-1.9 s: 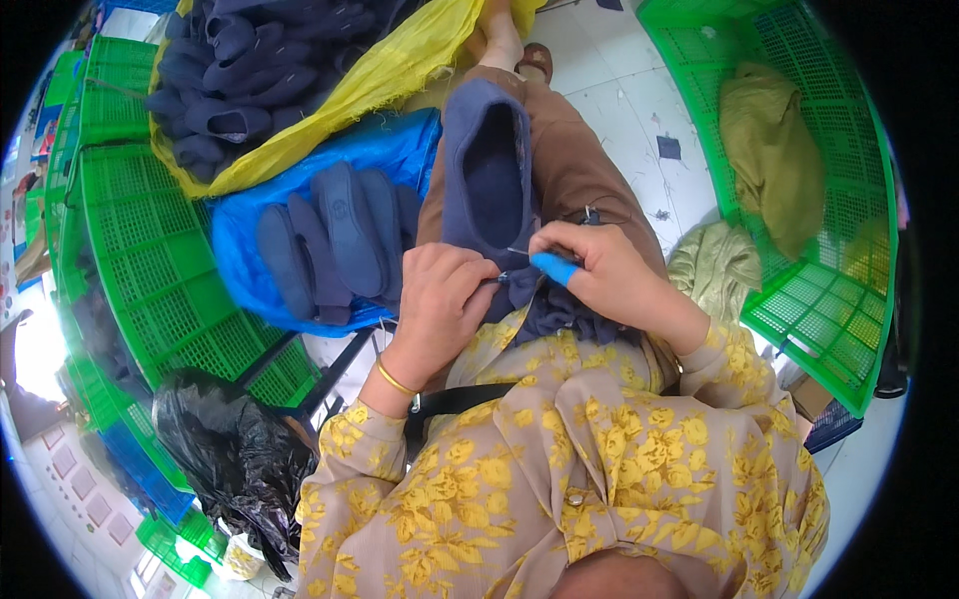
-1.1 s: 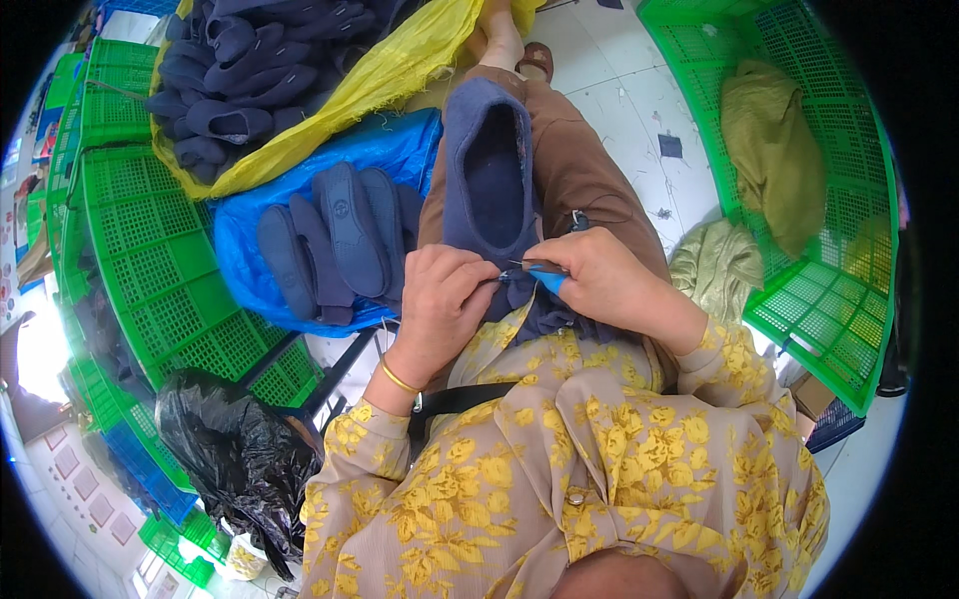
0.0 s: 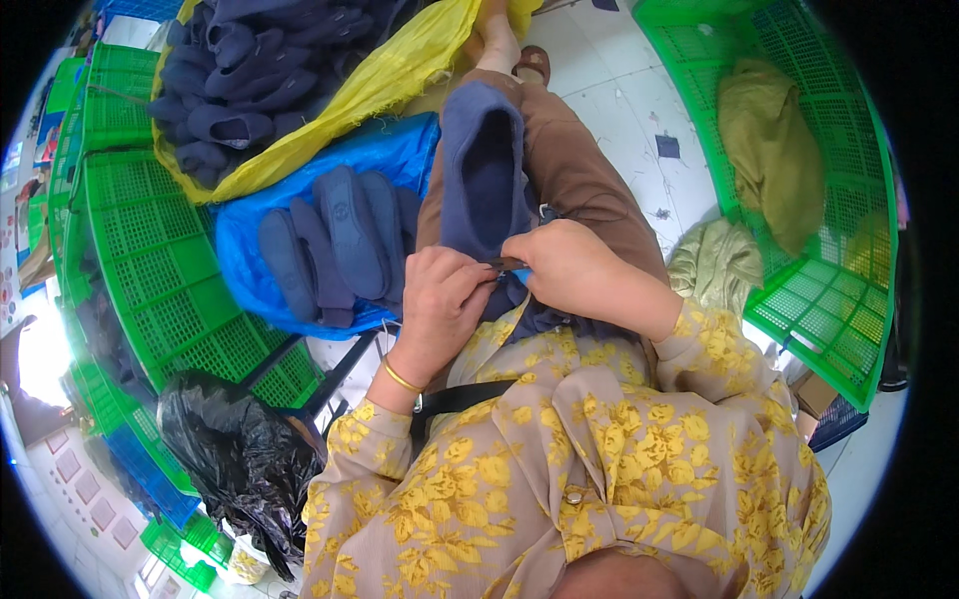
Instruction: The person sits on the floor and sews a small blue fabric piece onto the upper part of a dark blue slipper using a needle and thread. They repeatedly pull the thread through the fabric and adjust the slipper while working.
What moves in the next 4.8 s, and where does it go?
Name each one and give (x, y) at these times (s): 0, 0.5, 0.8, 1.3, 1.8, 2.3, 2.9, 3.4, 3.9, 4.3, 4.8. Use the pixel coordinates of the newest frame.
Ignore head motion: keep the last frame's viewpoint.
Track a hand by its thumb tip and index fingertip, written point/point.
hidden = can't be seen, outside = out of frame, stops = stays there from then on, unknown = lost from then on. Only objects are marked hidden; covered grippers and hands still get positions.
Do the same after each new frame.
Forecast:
black thread snips: (515, 264) (529, 265) (515, 267) (505, 266) (570, 190) (549, 280) (523, 279) (530, 278) (558, 252) (542, 259) (549, 260)
right hand: (533, 270)/(517, 263) (544, 262)/(513, 257) (526, 265)/(505, 251) (520, 265)/(490, 255) (525, 203)/(518, 202) (546, 292)/(528, 279) (530, 284)/(522, 276) (542, 286)/(524, 272) (546, 306)/(525, 279) (527, 302)/(523, 283) (530, 304)/(528, 283)

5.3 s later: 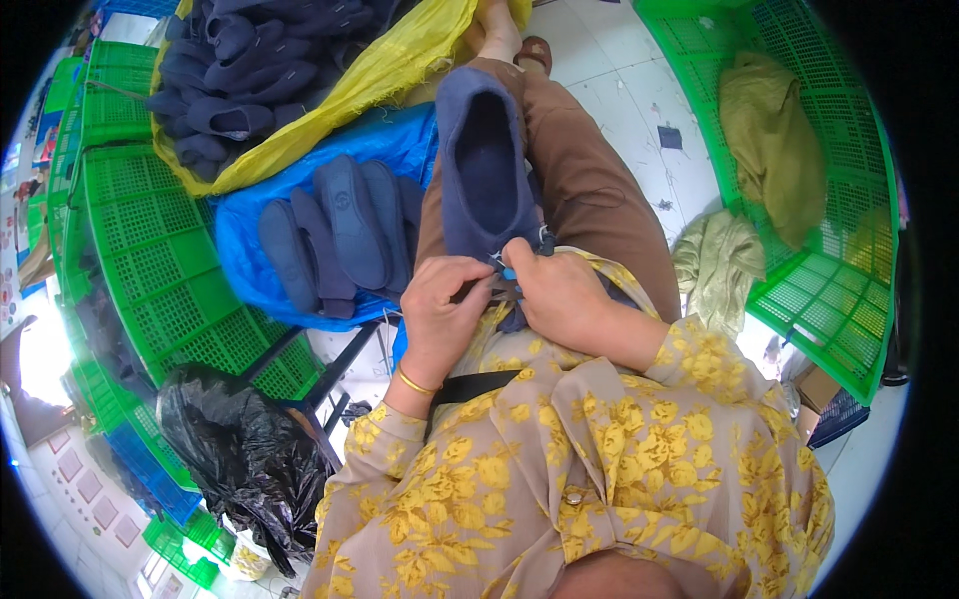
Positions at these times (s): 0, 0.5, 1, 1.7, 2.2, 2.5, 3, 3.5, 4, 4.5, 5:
black thread snips: (544, 243) (549, 248) (545, 248) (544, 247) (545, 248) (545, 249) (545, 247) (517, 272) (510, 268) (503, 254) (473, 241)
right hand: (524, 283)/(523, 262) (530, 291)/(528, 269) (524, 289)/(523, 267) (522, 284)/(517, 261) (522, 287)/(518, 260) (524, 292)/(519, 263) (521, 288)/(517, 262) (523, 278)/(515, 254) (519, 272)/(509, 241) (506, 268)/(496, 242) (483, 234)/(469, 225)

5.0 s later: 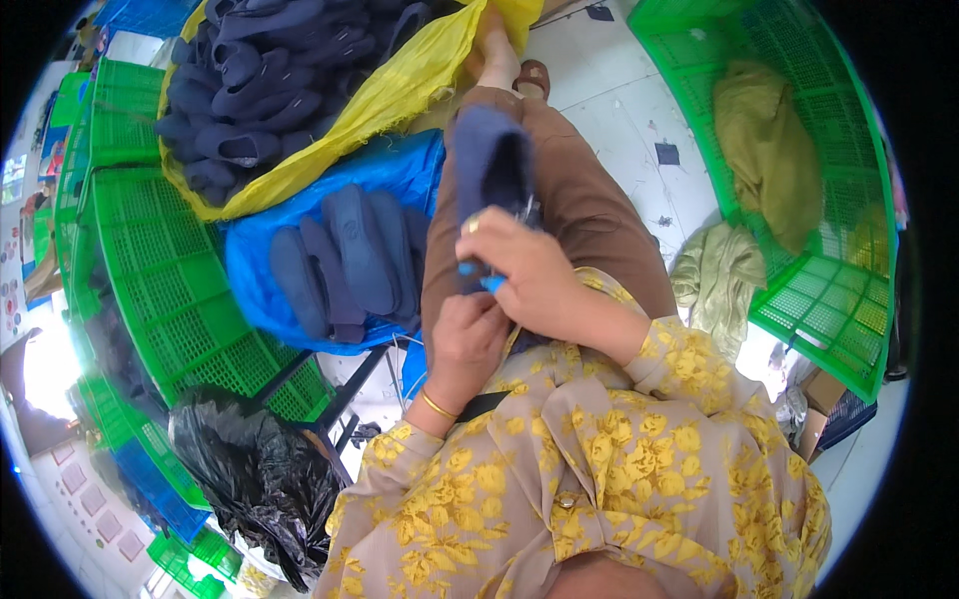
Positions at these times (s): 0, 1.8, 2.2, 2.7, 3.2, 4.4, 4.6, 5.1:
dark blue slipper: (491, 192) (502, 258) (511, 255) (524, 259) (514, 259) (525, 260) (537, 254) (533, 258)
small blue fabric bow: hidden (537, 212) (531, 221) (549, 234) (542, 222) (541, 223) (551, 214) (548, 218)
black thread snips: (479, 271) (631, 225) (694, 262) (650, 246) (596, 229) (615, 252) (660, 226) (602, 238)
left hand: (500, 312)/(502, 300) (515, 203)/(512, 201) (508, 209)/(499, 180) (527, 221)/(520, 193) (533, 188)/(528, 198) (522, 197)/(517, 195) (535, 216)/(533, 190) (531, 205)/(526, 200)
right hand: (489, 264)/(476, 256) (599, 235)/(596, 228) (697, 250)/(693, 245) (806, 363)/(803, 364) (567, 264)/(567, 258) (597, 257)/(599, 250) (652, 232)/(644, 217) (584, 242)/(575, 229)

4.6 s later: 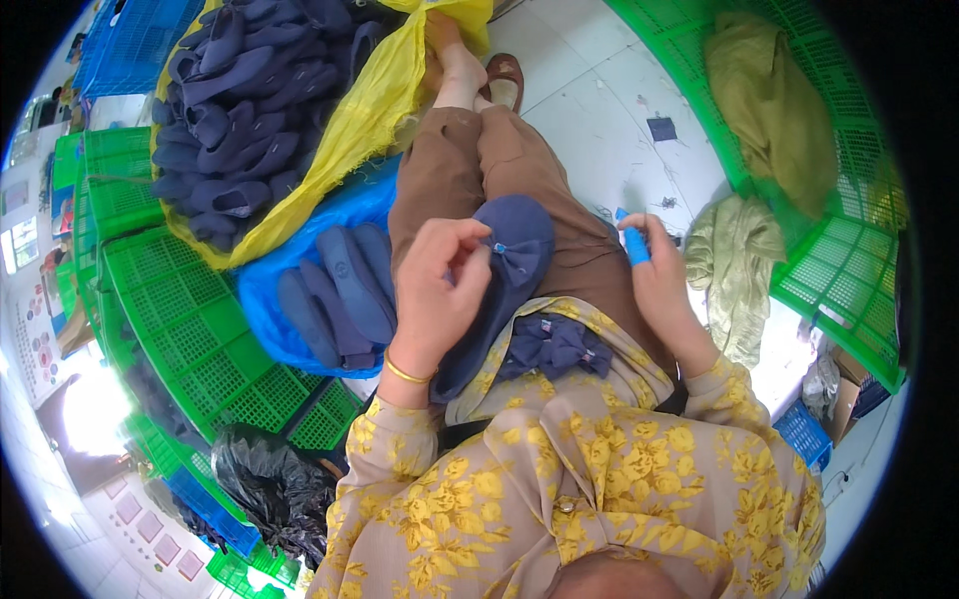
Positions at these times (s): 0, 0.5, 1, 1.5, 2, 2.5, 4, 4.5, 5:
dark blue slipper: (494, 297) (495, 296) (494, 299) (491, 300) (492, 300) (491, 300) (510, 290) stops
black thread snips: (638, 235) (567, 265) (547, 264) (544, 263) (546, 264) (539, 260) (827, 234) (633, 233) (581, 213)
left hand: (490, 256)/(482, 231) (486, 243)/(483, 236) (486, 240)/(490, 238) (484, 241)/(494, 242) (486, 238)/(498, 243) (487, 236)/(498, 244) (505, 241)/(505, 242) (509, 244)/(509, 242) (509, 245)/(504, 248)
right hand: (630, 243)/(620, 227) (547, 272)/(537, 260) (543, 275)/(522, 259) (535, 271)/(515, 255) (546, 276)/(524, 255) (542, 272)/(527, 249) (838, 215)/(837, 223) (630, 241)/(629, 220) (540, 211)/(557, 240)

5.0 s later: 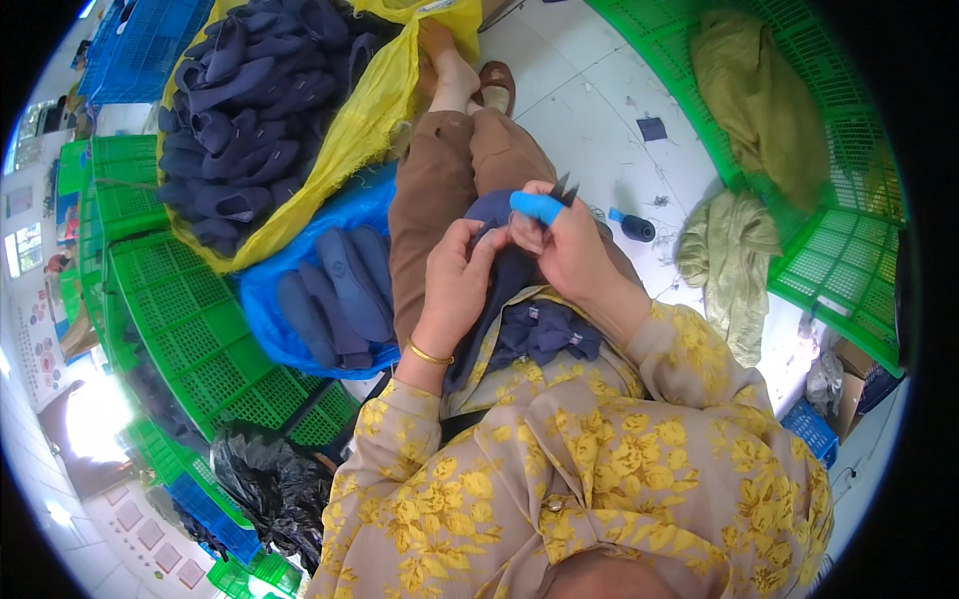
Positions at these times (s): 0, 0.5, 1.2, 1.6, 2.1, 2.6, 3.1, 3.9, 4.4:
dark blue slipper: (502, 277) (500, 279) (493, 284) (483, 290) (485, 285) (483, 283) (486, 280) (491, 279) (497, 274)
black thread snips: (560, 198) (569, 211) (606, 232) (520, 261) (549, 218) (755, 224) (577, 231) (699, 283) (659, 230)
left hand: (496, 236)/(492, 240) (484, 231)/(474, 228) (486, 262)/(483, 259) (482, 267)/(483, 266) (477, 255)/(481, 257) (466, 254)/(473, 255) (473, 245)/(461, 255) (482, 229)/(475, 243) (498, 278)/(497, 282)
right hand: (520, 197)/(538, 225) (530, 212)/(543, 239) (605, 253)/(596, 226) (547, 262)/(504, 248) (532, 216)/(526, 207) (746, 218)/(745, 213) (552, 236)/(570, 245) (650, 278)/(657, 294) (647, 248)/(646, 229)

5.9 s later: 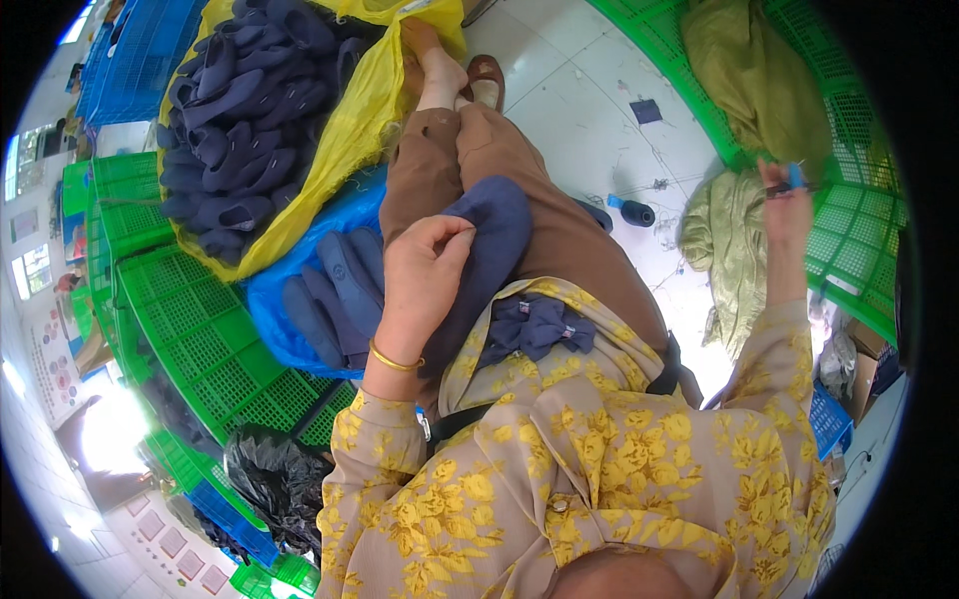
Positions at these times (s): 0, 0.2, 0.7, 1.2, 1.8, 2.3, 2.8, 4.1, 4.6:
dark blue slipper: (479, 270) (478, 270) (473, 270) (484, 268) (483, 271) (473, 279) (462, 278) (401, 284) (422, 276)
small blue fabric bow: (475, 220) (474, 219) (475, 216) (476, 216) (477, 217) (481, 225) (477, 224) (377, 236) (401, 228)
black thread snips: (787, 187) (803, 194) (809, 202) (826, 202) (707, 207) (500, 235) (564, 198) (439, 233) (436, 197)
left hand: (467, 235)/(466, 231) (464, 236)/(465, 233) (463, 231)/(467, 229) (474, 230)/(473, 225) (465, 223)/(466, 228) (470, 226)/(475, 232) (427, 236)/(423, 231) (384, 316)/(377, 318) (387, 301)/(380, 299)
right hand: (789, 170)/(788, 165) (805, 176)/(804, 169) (811, 181)/(809, 177) (826, 184)/(825, 179) (700, 179)/(695, 148) (520, 253)/(516, 234) (524, 227)/(521, 202) (427, 249)/(430, 224) (409, 220)/(426, 205)

